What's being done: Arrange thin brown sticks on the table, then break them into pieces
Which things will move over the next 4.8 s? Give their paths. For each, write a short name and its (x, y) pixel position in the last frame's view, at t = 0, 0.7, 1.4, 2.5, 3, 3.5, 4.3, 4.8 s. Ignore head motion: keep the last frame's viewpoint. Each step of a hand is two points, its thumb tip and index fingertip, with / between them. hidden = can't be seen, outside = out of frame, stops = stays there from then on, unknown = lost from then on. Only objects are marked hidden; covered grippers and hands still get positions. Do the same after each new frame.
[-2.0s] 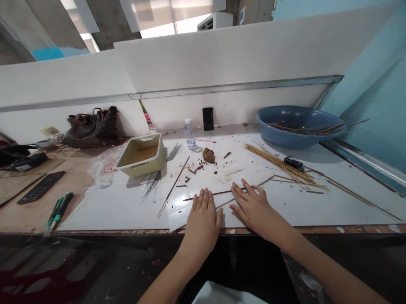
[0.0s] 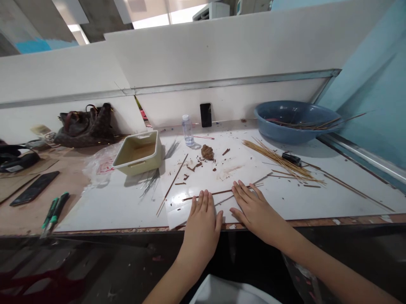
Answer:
thin stick coated in brown paste: (219, 193) (222, 192) (222, 190) (223, 188) (222, 183) (222, 183) (220, 187) (220, 187)
left hand: (219, 211)/(212, 194) (219, 208)/(212, 192) (220, 205)/(212, 189) (219, 201)/(211, 186) (218, 193)/(209, 180) (219, 194)/(209, 181) (219, 202)/(212, 186) (218, 203)/(212, 187)
right hand: (232, 208)/(230, 188) (236, 205)/(236, 181) (231, 207)/(229, 185) (232, 202)/(234, 178) (224, 196)/(227, 175) (226, 198)/(226, 176) (229, 207)/(227, 182) (229, 208)/(228, 184)

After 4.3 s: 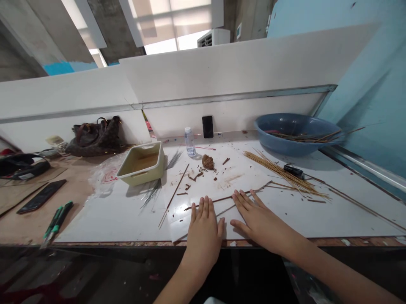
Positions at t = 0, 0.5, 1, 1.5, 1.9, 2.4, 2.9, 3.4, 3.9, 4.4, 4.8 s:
right hand: (230, 221)/(228, 194) (230, 222)/(229, 196) (233, 191)/(232, 195) (232, 194)/(230, 197) (233, 200)/(228, 195) (234, 198)/(229, 187) (235, 206)/(228, 196) (236, 206)/(228, 196) (239, 209)/(231, 193) (226, 208)/(225, 188) (226, 214)/(226, 193)

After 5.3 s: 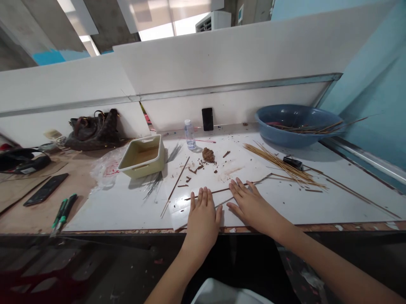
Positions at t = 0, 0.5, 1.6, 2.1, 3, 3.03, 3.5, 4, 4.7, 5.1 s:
left hand: (219, 204)/(211, 190) (219, 205)/(212, 191) (227, 191)/(229, 192) (227, 189)/(229, 189) (221, 190)/(227, 191) (221, 190)/(227, 191) (221, 191)/(228, 192) (223, 190)/(228, 193) (222, 188)/(227, 189) (222, 188)/(227, 189)
right hand: (228, 203)/(227, 184) (236, 189)/(229, 184) (234, 192)/(229, 191) (235, 191)/(229, 191) (232, 194)/(228, 190) (232, 194)/(229, 190) (231, 194)/(228, 189) (229, 190)/(227, 190) (231, 187)/(227, 183) (231, 187)/(226, 185)

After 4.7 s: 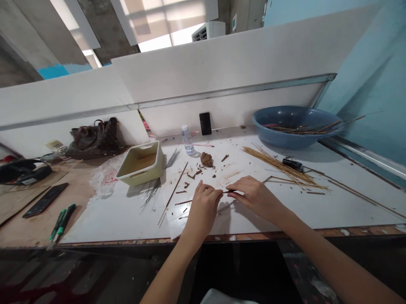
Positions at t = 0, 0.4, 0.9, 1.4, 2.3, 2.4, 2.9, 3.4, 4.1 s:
thin stick coated in brown paste: (214, 194) (214, 192) (215, 196) (218, 194) (219, 200) (219, 196) (218, 197) (219, 198) (220, 204)
left hand: (221, 194)/(225, 195) (221, 194)/(225, 196) (223, 196)/(227, 197) (223, 193)/(227, 195) (218, 212)/(213, 194) (215, 208)/(211, 191) (213, 211)/(211, 195) (213, 211)/(209, 195) (216, 223)/(211, 202)
right hand: (229, 193)/(225, 189) (230, 193)/(225, 191) (232, 196)/(226, 189) (234, 195)/(226, 190) (218, 214)/(222, 190) (215, 208)/(220, 186) (216, 209)/(221, 187) (215, 207)/(221, 187) (219, 220)/(226, 196)

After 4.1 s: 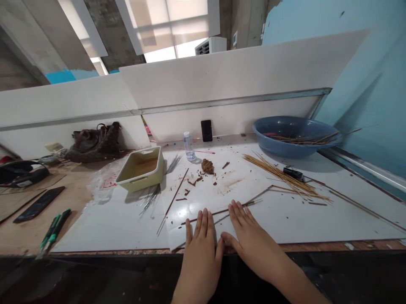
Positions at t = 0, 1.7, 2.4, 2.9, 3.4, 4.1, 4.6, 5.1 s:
thin stick coated in brown paste: (221, 212) (221, 209) (220, 203) (221, 203) (220, 206) (217, 204) stops
left hand: (216, 233)/(212, 210) (214, 225)/(209, 205) (216, 217)/(206, 200) (211, 212)/(203, 199) (220, 230)/(217, 206) (213, 218)/(209, 203) (212, 217)/(206, 202) (209, 218)/(203, 203)
right hand: (220, 229)/(227, 204) (240, 194)/(236, 191) (220, 217)/(221, 195) (223, 216)/(223, 193) (213, 230)/(215, 205) (217, 220)/(216, 200) (218, 217)/(215, 197) (218, 216)/(218, 194)

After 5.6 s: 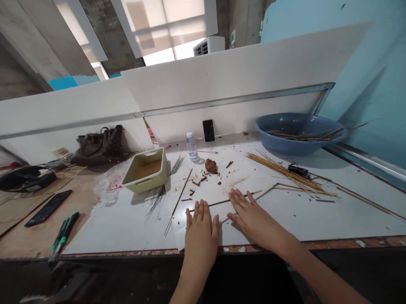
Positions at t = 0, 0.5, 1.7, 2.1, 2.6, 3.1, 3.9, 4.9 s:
left hand: (214, 217)/(207, 202) (213, 220)/(207, 204) (209, 219)/(201, 203) (209, 220)/(202, 204) (207, 216)/(199, 201) (206, 216)/(199, 201) (203, 223)/(198, 206) (201, 224)/(197, 206)
right hand: (228, 216)/(226, 195) (229, 218)/(228, 197) (234, 217)/(234, 194) (236, 218)/(237, 195) (232, 214)/(236, 191) (235, 215)/(236, 193) unknown

